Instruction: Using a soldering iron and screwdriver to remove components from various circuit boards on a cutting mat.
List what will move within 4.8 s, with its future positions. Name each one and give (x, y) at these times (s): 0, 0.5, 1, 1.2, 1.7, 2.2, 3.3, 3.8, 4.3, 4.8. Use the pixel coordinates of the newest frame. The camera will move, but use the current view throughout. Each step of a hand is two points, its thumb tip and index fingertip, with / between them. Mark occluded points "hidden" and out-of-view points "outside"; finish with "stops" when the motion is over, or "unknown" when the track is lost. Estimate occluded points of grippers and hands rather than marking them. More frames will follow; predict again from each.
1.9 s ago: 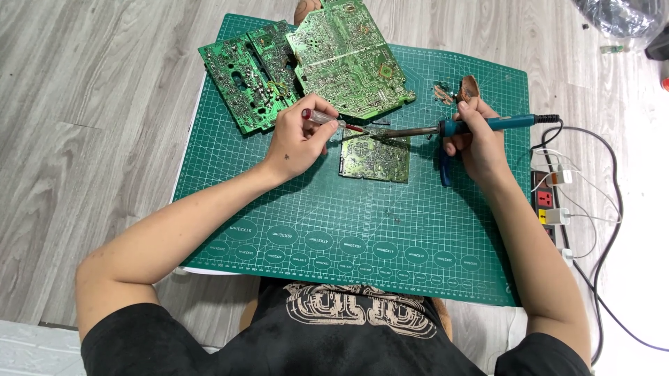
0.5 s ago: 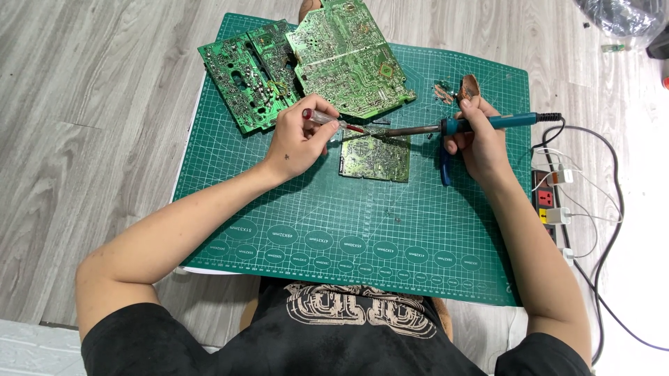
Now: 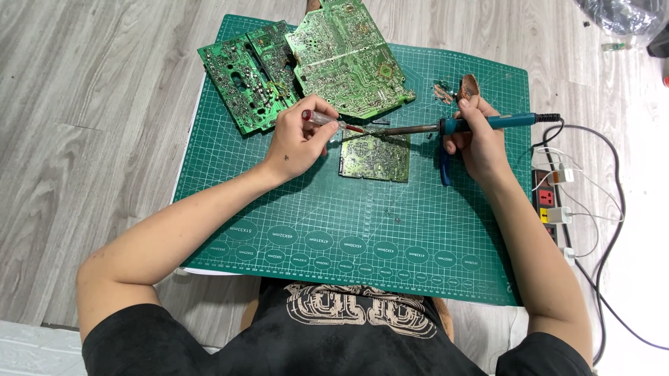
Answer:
right hand: (464, 99)/(463, 119) (463, 100)/(463, 118) (462, 100)/(462, 119) (463, 99)/(463, 118) (463, 99)/(462, 118) (463, 99)/(463, 118) (465, 99)/(463, 117) (465, 100)/(463, 118) (464, 100)/(461, 119) (452, 107)/(457, 121)

